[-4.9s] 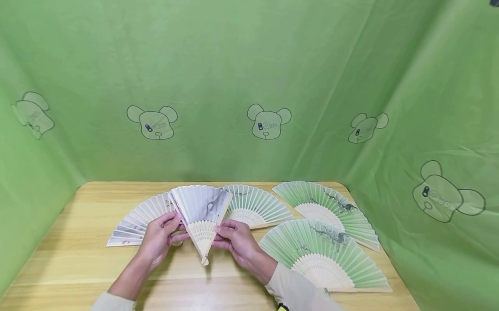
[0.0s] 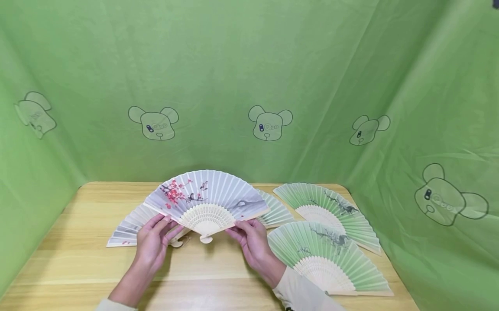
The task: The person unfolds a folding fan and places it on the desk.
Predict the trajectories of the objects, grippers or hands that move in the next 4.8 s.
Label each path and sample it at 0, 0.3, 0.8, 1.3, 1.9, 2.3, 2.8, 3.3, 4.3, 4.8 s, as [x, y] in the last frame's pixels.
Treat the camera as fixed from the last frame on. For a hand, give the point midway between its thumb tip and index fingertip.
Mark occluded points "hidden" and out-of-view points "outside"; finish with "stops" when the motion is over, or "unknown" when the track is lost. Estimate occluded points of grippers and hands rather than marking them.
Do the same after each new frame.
gray folding fan with pink blossoms: [206, 201] [205, 200] [207, 200] [208, 198] [209, 197] [209, 196] [208, 196] [200, 195] [185, 202] [169, 202]
left hand: [184, 213] [182, 213] [182, 213] [183, 214] [183, 216] [183, 216] [181, 215] [174, 215] [155, 220] [137, 221]
right hand: [250, 221] [249, 220] [249, 221] [252, 220] [254, 220] [255, 219] [254, 218] [247, 217] [247, 216] [241, 216]

